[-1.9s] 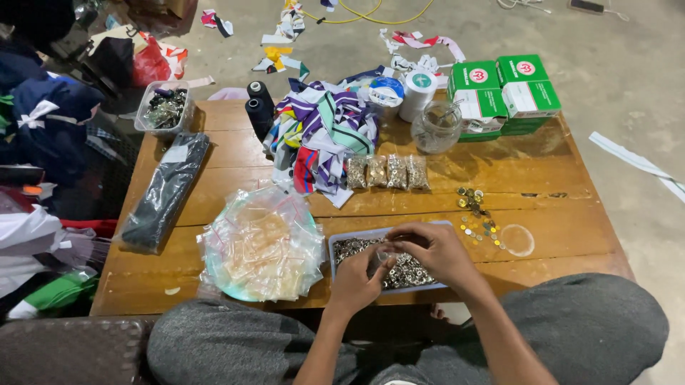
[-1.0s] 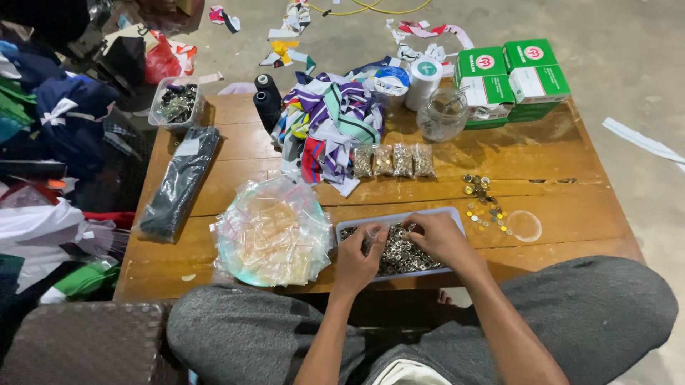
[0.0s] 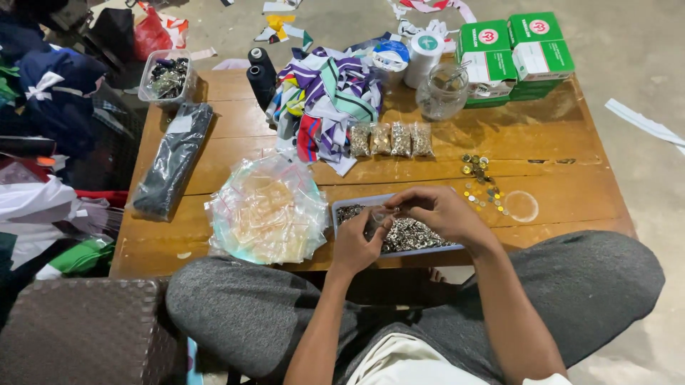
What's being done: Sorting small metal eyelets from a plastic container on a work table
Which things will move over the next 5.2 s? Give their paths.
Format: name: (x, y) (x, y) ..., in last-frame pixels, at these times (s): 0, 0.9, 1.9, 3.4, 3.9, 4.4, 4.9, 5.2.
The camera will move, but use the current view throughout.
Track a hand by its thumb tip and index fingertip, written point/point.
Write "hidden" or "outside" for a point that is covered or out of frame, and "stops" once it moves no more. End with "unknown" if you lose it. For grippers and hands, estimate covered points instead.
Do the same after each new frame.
small clear zip bag of eyelets: (378, 219) (376, 219) (368, 215) (380, 224) (370, 212) stops
left hand: (390, 227)/(386, 214) (389, 223)/(387, 214) (376, 211)/(380, 204) (388, 229)/(389, 211) (387, 219)/(374, 200) (383, 217)/(368, 200) (380, 210)/(369, 196) (381, 212)/(371, 196)
right hand: (403, 212)/(388, 201) (410, 207)/(396, 197) (407, 233)/(401, 226) (388, 210)/(387, 208) (395, 208)/(389, 204) (400, 231)/(391, 224) (392, 232)/(388, 225) (404, 221)/(401, 217)

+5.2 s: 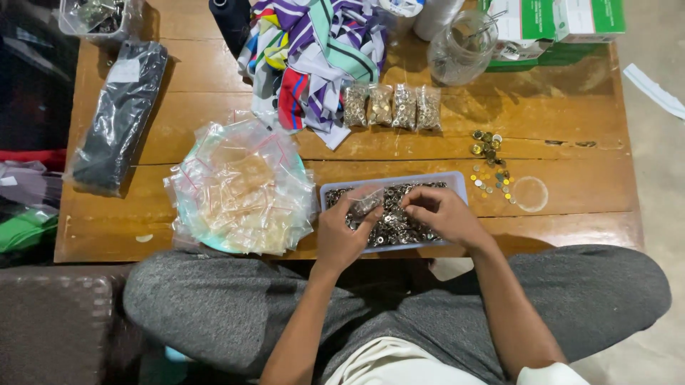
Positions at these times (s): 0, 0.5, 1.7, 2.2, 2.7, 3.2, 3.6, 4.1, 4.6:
left hand: (383, 208)/(372, 187) (380, 209)/(371, 188) (384, 216)/(375, 195) (385, 215)/(373, 195) (396, 226)/(377, 199) (392, 224)/(382, 209) (384, 209)/(374, 202) stops
right hand: (405, 211)/(403, 206) (408, 206)/(408, 200) (400, 208)/(403, 197) (407, 190)/(403, 181) (406, 184)/(404, 172) (405, 206)/(395, 194) (388, 219)/(403, 190) (379, 220)/(378, 199) (394, 214)/(389, 195)

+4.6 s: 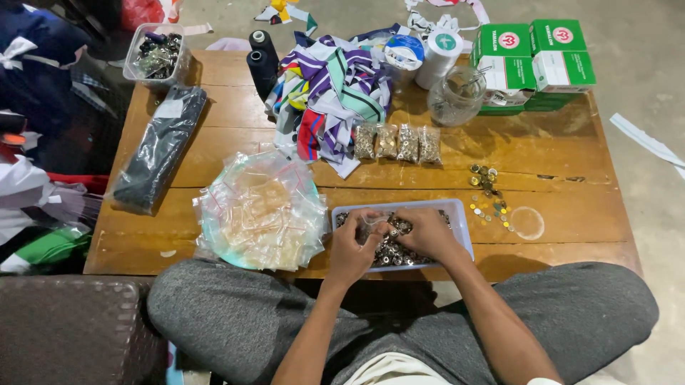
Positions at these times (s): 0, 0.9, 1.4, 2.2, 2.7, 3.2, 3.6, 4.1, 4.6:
right hand: (399, 237)/(394, 219) (391, 215)/(390, 215) (424, 200)/(398, 206) (425, 223)/(407, 202) (419, 220)/(409, 207) (424, 225)/(411, 203) (420, 223)/(409, 201) (417, 229)/(402, 212) (408, 228)/(403, 214)

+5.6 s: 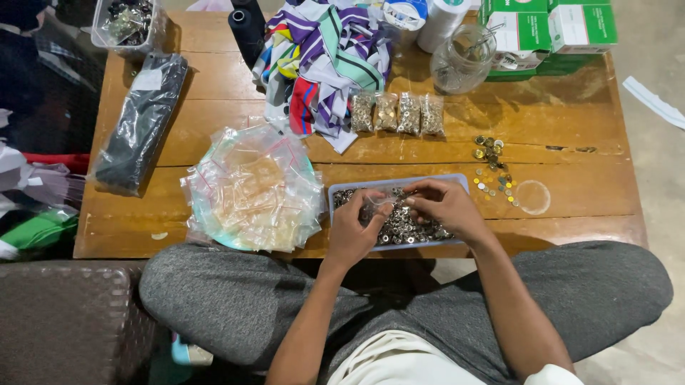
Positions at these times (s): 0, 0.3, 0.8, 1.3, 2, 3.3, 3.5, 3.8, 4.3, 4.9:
small clear zip bag of eyelets: (377, 204) (378, 203) (384, 205) (390, 210) (389, 212) (358, 203) (357, 200) (364, 193) (366, 198) (367, 203)
left hand: (393, 208)/(383, 198) (392, 210)/(383, 200) (398, 217)/(391, 199) (396, 221)/(391, 201) (400, 224)/(390, 214) (373, 197)/(370, 190) (375, 199)/(365, 188) (381, 203)/(361, 182) (382, 207)/(366, 190) (382, 209)/(373, 193)
right hand: (410, 202)/(407, 190) (423, 190)/(413, 176) (420, 200)/(416, 181) (408, 206)/(394, 192) (402, 201)/(384, 185) (407, 215)/(399, 209) (405, 217)/(397, 206) (399, 223)/(392, 212) (412, 205)/(408, 194) (410, 210)/(404, 199)

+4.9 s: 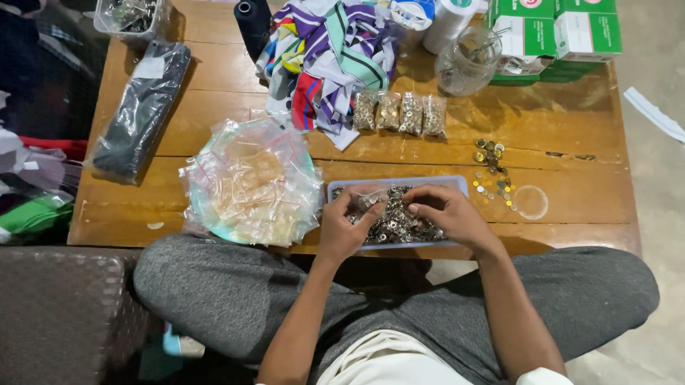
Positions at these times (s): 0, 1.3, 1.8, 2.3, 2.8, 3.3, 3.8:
small clear zip bag of eyelets: (368, 201) (376, 202) (382, 207) (388, 211) (383, 206) stops
left hand: (383, 208)/(374, 191) (388, 209)/(384, 195) (398, 216)/(389, 197) (390, 221)/(392, 198) (394, 208)/(393, 197) stops
right hand: (410, 211)/(404, 199) (422, 200)/(408, 185) (419, 198)/(415, 185) (407, 214)/(394, 197) (412, 220)/(403, 207) (414, 212)/(409, 203) (425, 201)/(423, 195)

